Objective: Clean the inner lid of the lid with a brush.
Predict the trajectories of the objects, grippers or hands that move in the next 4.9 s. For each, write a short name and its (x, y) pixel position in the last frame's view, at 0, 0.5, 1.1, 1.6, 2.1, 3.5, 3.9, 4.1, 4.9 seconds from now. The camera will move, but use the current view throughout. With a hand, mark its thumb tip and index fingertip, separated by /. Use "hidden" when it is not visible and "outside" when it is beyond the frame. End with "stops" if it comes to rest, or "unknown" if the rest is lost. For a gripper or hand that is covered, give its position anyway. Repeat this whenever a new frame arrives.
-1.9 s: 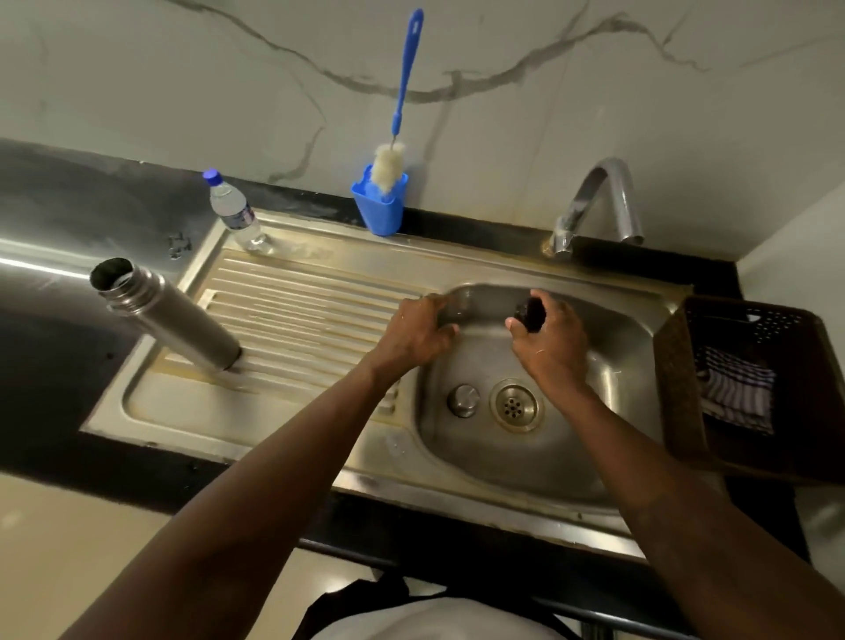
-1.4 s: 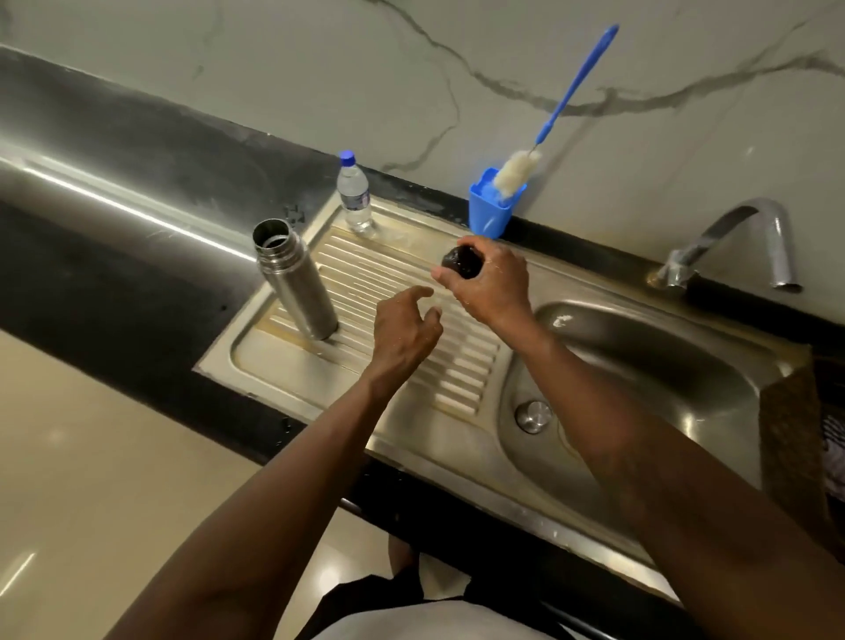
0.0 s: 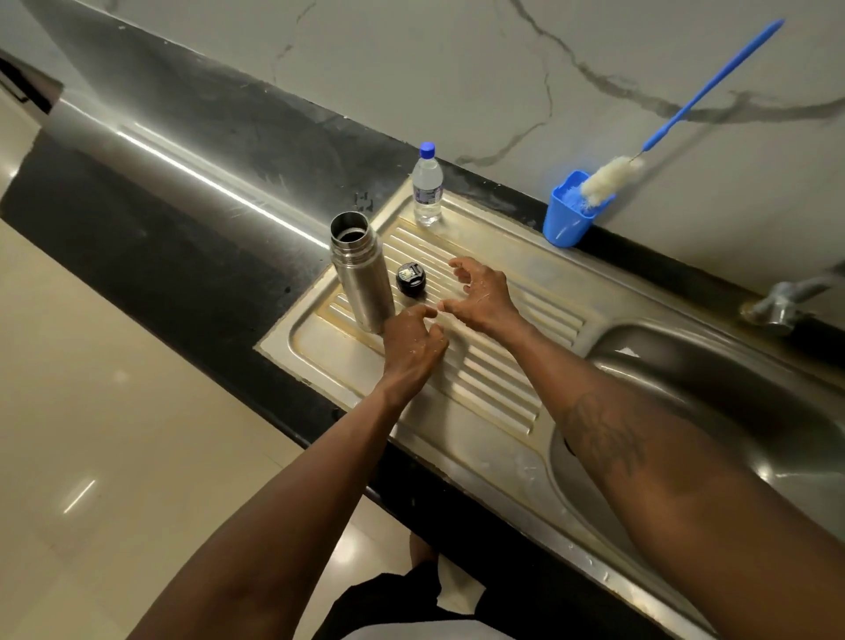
steel cup-shaped flask lid: (587, 441) (587, 441) (592, 436) (624, 422) (605, 289) (584, 243) (608, 294) (599, 308) (610, 354)
blue and white bottle brush: (639, 154) (639, 154) (639, 154) (639, 154) (639, 154) (796, 148) (824, 247) (804, 294) (779, 397)
left hand: (438, 323)/(437, 311) (581, 362)/(577, 347) (608, 430)/(597, 405) (626, 402)/(593, 388) (635, 300)/(602, 289) (600, 270)/(572, 201) (617, 329)/(616, 275) (614, 344)/(611, 294) (632, 384)/(642, 343)
right hand: (436, 309)/(450, 268) (589, 357)/(599, 333) (586, 461)/(590, 426) (612, 430)/(631, 409) (646, 317)/(649, 289) (833, 128)/(813, 136) outside/(834, 234) (819, 284)/(808, 283) (710, 385)/(736, 376)

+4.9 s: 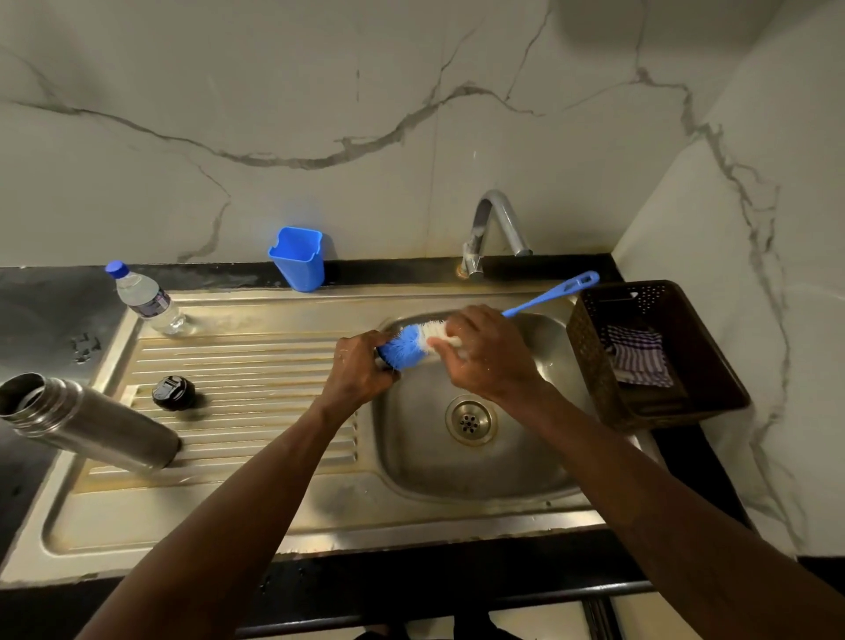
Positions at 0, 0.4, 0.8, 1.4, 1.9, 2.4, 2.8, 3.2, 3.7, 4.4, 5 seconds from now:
steel cup-shaped flask lid: (380, 356) (396, 351) (415, 332) (409, 333) (415, 295) (428, 299) (431, 311) (434, 312) (428, 315) (430, 317) (431, 325)
blue and white bottle brush: (475, 326) (498, 338) (516, 326) (514, 338) (455, 297) (465, 307) (472, 326) (481, 329) (486, 326) (535, 329) (538, 332)
left hand: (402, 370)/(394, 336) (424, 371)/(409, 321) (435, 343)/(422, 314) (439, 333)/(420, 312) (439, 306)/(423, 277) (456, 321)/(436, 287) (456, 332)/(439, 297) (461, 328)/(439, 295) (454, 330)/(435, 299) (455, 338)/(442, 305) (448, 341)/(441, 301)
right hand: (432, 343)/(445, 328) (454, 361)/(428, 329) (450, 307)/(448, 308) (441, 314)/(450, 331) (450, 286)/(453, 296) (456, 304)/(461, 310) (461, 312)/(469, 319) (464, 308)/(477, 326) (473, 308)/(483, 321) (467, 325)/(467, 315) (487, 328)/(476, 308)

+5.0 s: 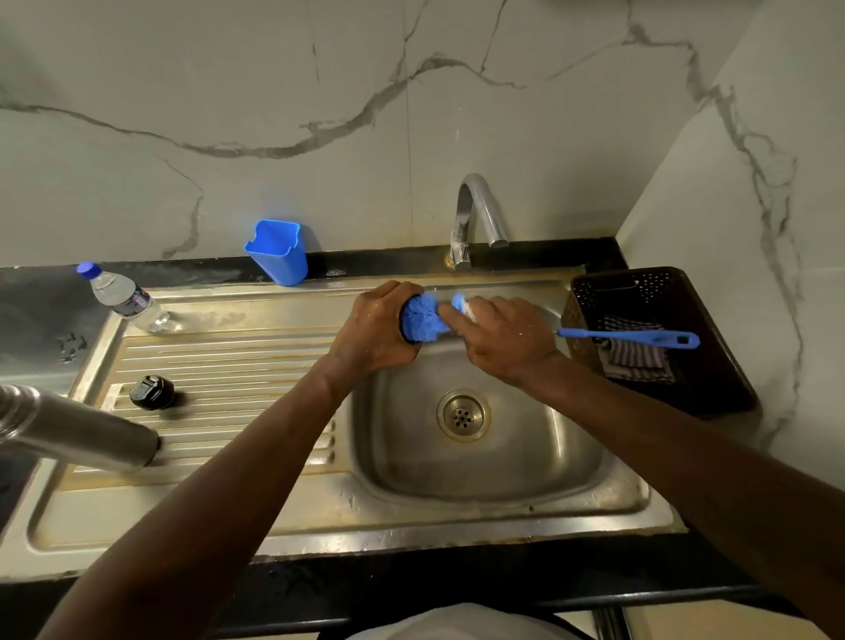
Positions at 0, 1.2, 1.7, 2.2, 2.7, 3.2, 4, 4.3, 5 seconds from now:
steel cup-shaped flask lid: (405, 321) (404, 313) (391, 305) (411, 307) (418, 313) (420, 301) (409, 269) (407, 265) (388, 253)
blue and white bottle brush: (520, 327) (515, 323) (482, 359) (482, 361) (485, 362) (492, 343) (479, 325) (473, 329) (457, 322)
left hand: (424, 338)/(415, 295) (423, 329)/(410, 288) (398, 277)/(405, 291) (384, 268)/(428, 289) (390, 270)/(433, 287) (402, 298)/(425, 301) (394, 266)/(414, 260) (391, 265)/(409, 258) (387, 269)/(401, 245)
right hand: (463, 324)/(452, 302) (445, 320)/(448, 312) (451, 293)/(442, 297) (445, 297)/(441, 281) (440, 286)/(435, 274) (441, 279)/(441, 269) (435, 249)/(431, 225) (435, 247)/(432, 221) (423, 230)/(408, 219)

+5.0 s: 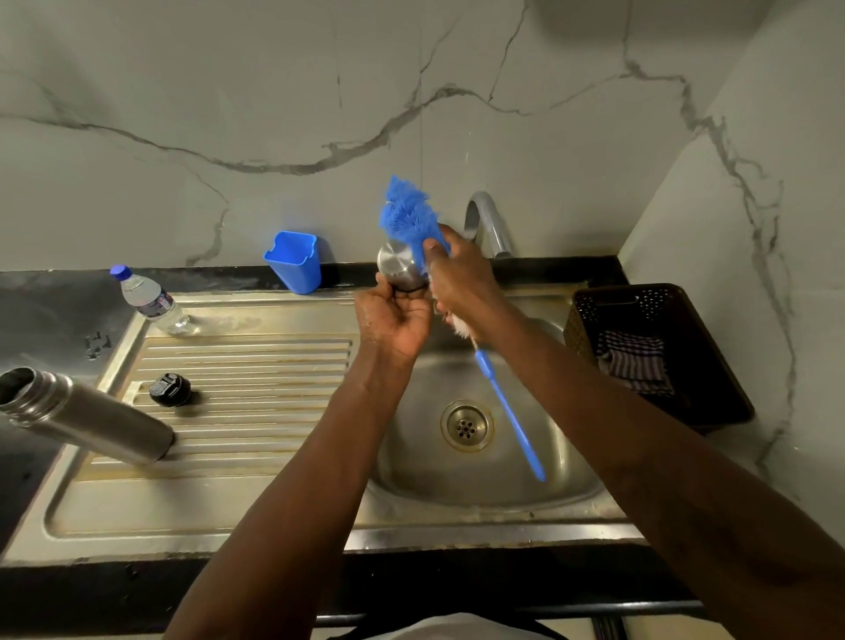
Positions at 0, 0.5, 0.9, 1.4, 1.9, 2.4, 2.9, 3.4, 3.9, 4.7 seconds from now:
steel cup-shaped flask lid: (399, 263) (401, 276) (403, 287) (399, 280) (402, 267) (400, 267) (397, 267) (394, 267) (377, 280) (395, 291)
blue and white bottle brush: (462, 327) (403, 259) (459, 331) (466, 339) (485, 333) (440, 292) (392, 236) (468, 316) (438, 285) (452, 298)
left hand: (398, 277)/(411, 256) (411, 280)/(421, 266) (387, 279)/(403, 272) (379, 276)/(396, 270) (371, 263)/(394, 260) (405, 267)/(419, 252) (398, 264)/(407, 245) (386, 232)/(416, 235) (420, 316)/(392, 271) (407, 302)/(404, 268)
right hand: (432, 240)/(418, 231) (418, 268)/(412, 238) (427, 263)/(422, 241) (427, 262)/(424, 241) (445, 251)/(438, 241) (422, 254)/(426, 213) (411, 246)/(412, 203) (429, 225)/(423, 203) (441, 285)/(437, 261) (426, 275)/(441, 295)

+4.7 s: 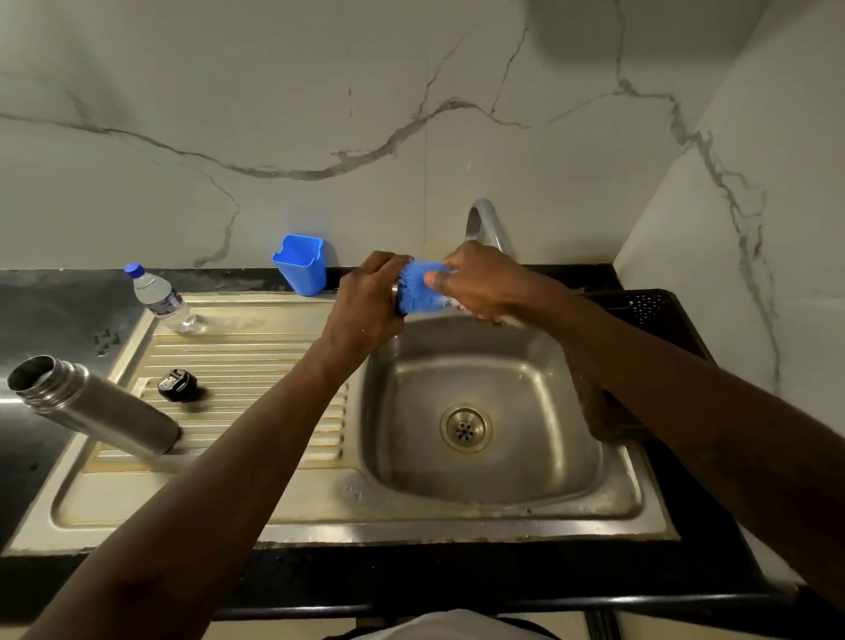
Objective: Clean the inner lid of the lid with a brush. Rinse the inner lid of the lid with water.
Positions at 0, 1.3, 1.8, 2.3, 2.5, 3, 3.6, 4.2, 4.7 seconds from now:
steel cup-shaped flask lid: (400, 290) (374, 265) (368, 265) (334, 318) (319, 325) (272, 302) (270, 274) (274, 281) (313, 279)
blue and white bottle brush: (456, 296) (446, 273) (437, 293) (476, 323) (424, 295) (371, 207) (329, 212) (315, 210) (316, 202)
left hand: (411, 301)/(409, 268) (373, 263)/(378, 235) (378, 262)/(373, 236) (355, 341)/(332, 320) (356, 339)/(325, 326) (309, 308)/(264, 291) (302, 274)/(266, 264) (306, 288)/(273, 271) (329, 289)/(309, 277)
right hand: (431, 274)/(445, 294) (406, 252)/(420, 269) (394, 262)/(410, 282) (418, 301)/(430, 309) (411, 299)/(424, 270) (316, 222)/(313, 210) (305, 241)/(300, 235) (291, 252)/(279, 243) (303, 288)/(305, 276)

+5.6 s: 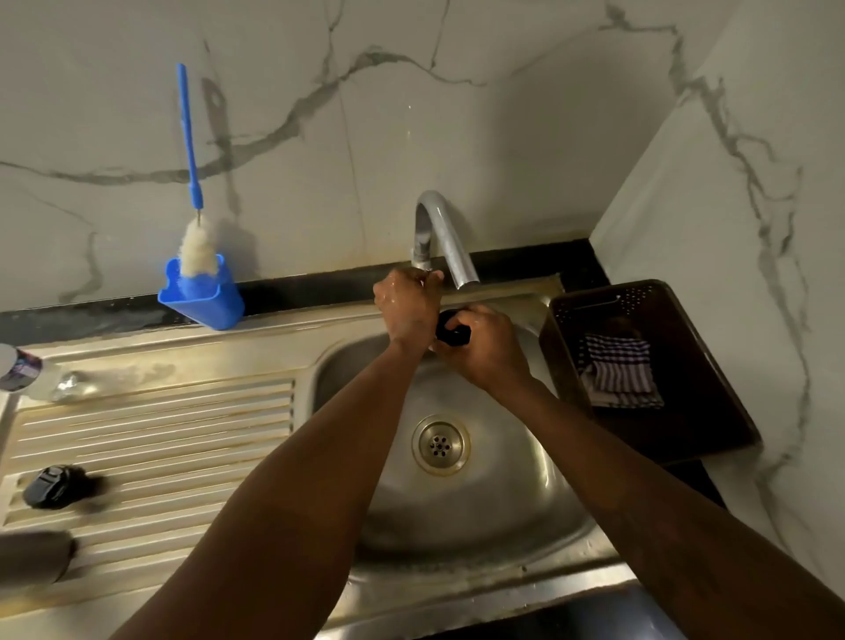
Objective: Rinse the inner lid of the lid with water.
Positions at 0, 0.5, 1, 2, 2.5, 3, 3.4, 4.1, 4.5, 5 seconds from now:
steel cup-shaped flask lid: (453, 327) (455, 332) (446, 338) (464, 357) (451, 356) (449, 364) (457, 362) (470, 358) (478, 355) (436, 340)
left hand: (431, 274)/(435, 292) (430, 278)/(429, 303) (441, 322)/(455, 331) (443, 324)/(462, 348) (451, 345)/(468, 352) (442, 344)/(466, 343) (430, 315)/(458, 314) (429, 318)/(452, 314) (462, 346)/(477, 352) (422, 331)/(454, 327)
right hand: (431, 345)/(447, 336) (433, 341)/(443, 339) (439, 346)/(432, 335) (461, 306)/(452, 331) (462, 311)/(455, 321) (442, 317)/(441, 332) (433, 295)/(441, 297) (433, 295)/(436, 294) (440, 337)/(450, 350) (417, 321)/(420, 330)

